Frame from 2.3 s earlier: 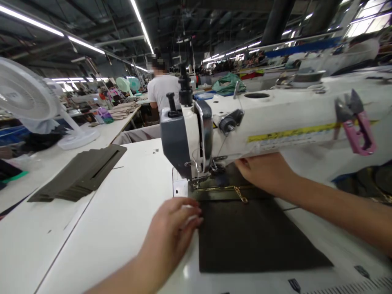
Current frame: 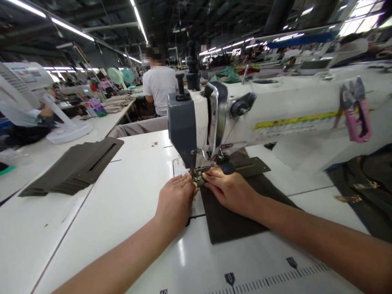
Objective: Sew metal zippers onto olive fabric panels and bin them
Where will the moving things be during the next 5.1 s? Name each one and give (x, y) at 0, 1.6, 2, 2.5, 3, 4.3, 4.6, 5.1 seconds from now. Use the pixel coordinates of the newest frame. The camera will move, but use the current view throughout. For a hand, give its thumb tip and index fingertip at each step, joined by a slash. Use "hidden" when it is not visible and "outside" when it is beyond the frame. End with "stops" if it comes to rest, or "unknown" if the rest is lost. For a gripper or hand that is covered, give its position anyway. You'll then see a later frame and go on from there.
olive fabric panel with gold zipper: hidden outside outside outside outside outside (276, 287) (261, 242)
olive slotted facing strip: (101, 158) (89, 166) (112, 189) (137, 216) stops
left hand: (197, 187)/(198, 189) (113, 192)/(110, 178) unknown

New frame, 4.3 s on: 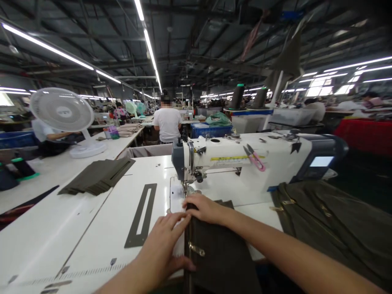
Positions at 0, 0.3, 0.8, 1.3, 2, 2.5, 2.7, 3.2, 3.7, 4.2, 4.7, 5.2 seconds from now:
olive fabric panel with gold zipper: (217, 247) (220, 243) (220, 227) (217, 222) (216, 225) (219, 224) (222, 231) (222, 226) (223, 219) (222, 222) (212, 210) (210, 205)
olive slotted facing strip: (143, 212) (143, 212) (143, 212) (143, 212) (156, 246) (160, 267) (187, 241) (194, 240) (183, 236) (188, 239) (192, 225) (194, 223)
left hand: (195, 269)/(193, 224) (203, 271)/(200, 215) (199, 257)/(194, 206) (200, 257)/(196, 206) outside/(160, 244) (151, 248)/(167, 234) (174, 221)/(185, 210) (189, 218)/(194, 216) (189, 220)/(195, 212) (188, 216)/(195, 212) (186, 200)/(191, 200) (187, 200)/(191, 200)
right hand: (189, 209)/(184, 207) (229, 200)/(240, 210) (224, 193)/(226, 191) (204, 215)/(196, 204) (202, 216)/(194, 201) (198, 220)/(194, 202) (201, 227)/(196, 207) (206, 224)/(195, 204) (195, 218)/(191, 199) (201, 223)/(196, 204) (198, 209)/(189, 194) (200, 211)/(189, 194)

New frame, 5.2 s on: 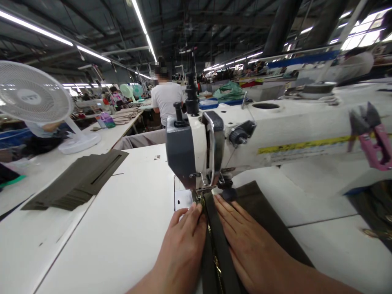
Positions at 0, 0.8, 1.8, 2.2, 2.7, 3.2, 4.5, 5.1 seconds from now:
olive fabric panel with gold zipper: (248, 241) (252, 245) (247, 227) (253, 242) (250, 231) (242, 213) (241, 207) (239, 205)
olive slotted facing strip: (214, 249) (217, 256) (210, 232) (209, 240) (210, 228) (206, 209) (204, 202) (207, 199)
left hand: (202, 228)/(208, 219) (206, 228)/(210, 222) (198, 216)/(204, 214) (194, 249)/(209, 237) (197, 242)/(209, 233) (200, 217)/(204, 214) (209, 241)/(212, 242) (207, 240)/(209, 239)
right hand: (226, 242)/(204, 210) (228, 241)/(207, 212) (226, 268)/(208, 234) outside outside (216, 259)/(207, 257) (216, 203)/(215, 211) (212, 192)/(213, 195)

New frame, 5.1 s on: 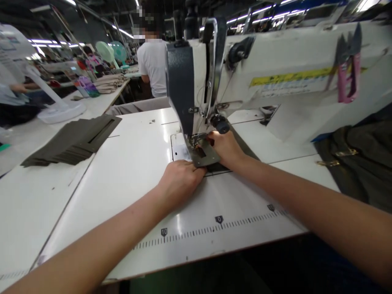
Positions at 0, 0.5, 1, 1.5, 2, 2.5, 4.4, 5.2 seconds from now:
olive fabric panel with gold zipper: (227, 149) (226, 148) (230, 146) (228, 141) (224, 137) (222, 138) (231, 163) (235, 163)
olive slotted facing strip: (200, 149) (200, 153) (202, 156) (202, 151) (198, 146) (196, 147) (231, 154) (230, 145)
left hand: (199, 174)/(201, 175) (201, 179)/(200, 180) (195, 180)/(202, 176) (192, 168)/(199, 168) (192, 156)/(197, 156) (192, 152)/(193, 157) (239, 203)/(244, 181) (197, 163)/(199, 159)
right hand: (204, 144)/(205, 147) (209, 147)/(206, 150) (217, 170)/(204, 170) (214, 160)/(202, 163) (209, 148)/(203, 156) (207, 148)/(203, 156) unknown

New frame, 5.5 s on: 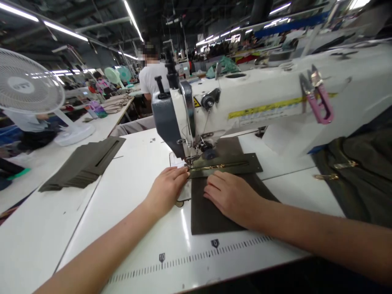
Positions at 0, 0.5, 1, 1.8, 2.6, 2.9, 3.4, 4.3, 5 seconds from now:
olive fabric panel with gold zipper: (227, 184) (225, 182) (227, 182) (225, 179) (223, 176) (208, 202) (206, 214) (227, 206) (234, 198)
olive slotted facing strip: (224, 166) (222, 161) (225, 160) (223, 156) (222, 155) (213, 195) (222, 197) (199, 215) (204, 210)
left hand: (187, 179)/(192, 175) (185, 177)/(191, 175) (187, 177)/(191, 176) (185, 174)/(189, 176) (184, 172)/(188, 173) (187, 202)/(198, 200) (195, 186)/(203, 187) (186, 214)/(194, 219) (192, 200)/(195, 192)
right hand: (206, 193)/(209, 196) (198, 181)/(196, 181) (201, 178)/(195, 171) (200, 171)/(193, 170) (199, 169)/(195, 170) (234, 202)/(229, 207) (222, 210)/(222, 200) unknown

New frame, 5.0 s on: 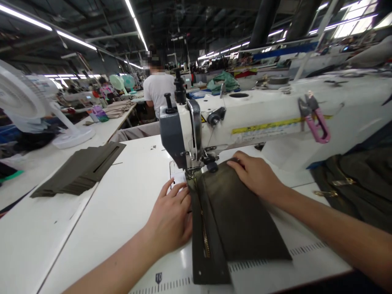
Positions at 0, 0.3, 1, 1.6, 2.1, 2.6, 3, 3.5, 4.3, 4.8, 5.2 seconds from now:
olive fabric panel with gold zipper: (236, 212) (235, 209) (234, 209) (237, 219) (230, 213) (231, 212) (229, 206) (226, 205) (225, 209) (226, 205) (228, 209)
olive slotted facing strip: (205, 225) (206, 223) (205, 223) (207, 226) (206, 226) (209, 224) (204, 218) (201, 211) (203, 219) (203, 216) (200, 212)
left hand: (193, 214)/(196, 205) (195, 214)/(198, 204) (195, 218)/(197, 199) (198, 219)/(200, 200) (186, 199)/(196, 190) (191, 200)/(201, 196) (190, 194)/(197, 190) (185, 199)/(195, 189) (190, 215)/(202, 208) (191, 208)/(201, 202) (189, 209)/(199, 206)
right hand: (229, 164)/(232, 168) (233, 175)/(236, 174) (229, 178)/(231, 186) (227, 189)/(218, 179) (208, 198)/(196, 185) (208, 198)/(197, 186) (205, 196)/(196, 185) (201, 195)/(196, 193) (209, 226)/(197, 205) (212, 248)/(200, 218) (215, 238)/(198, 227)

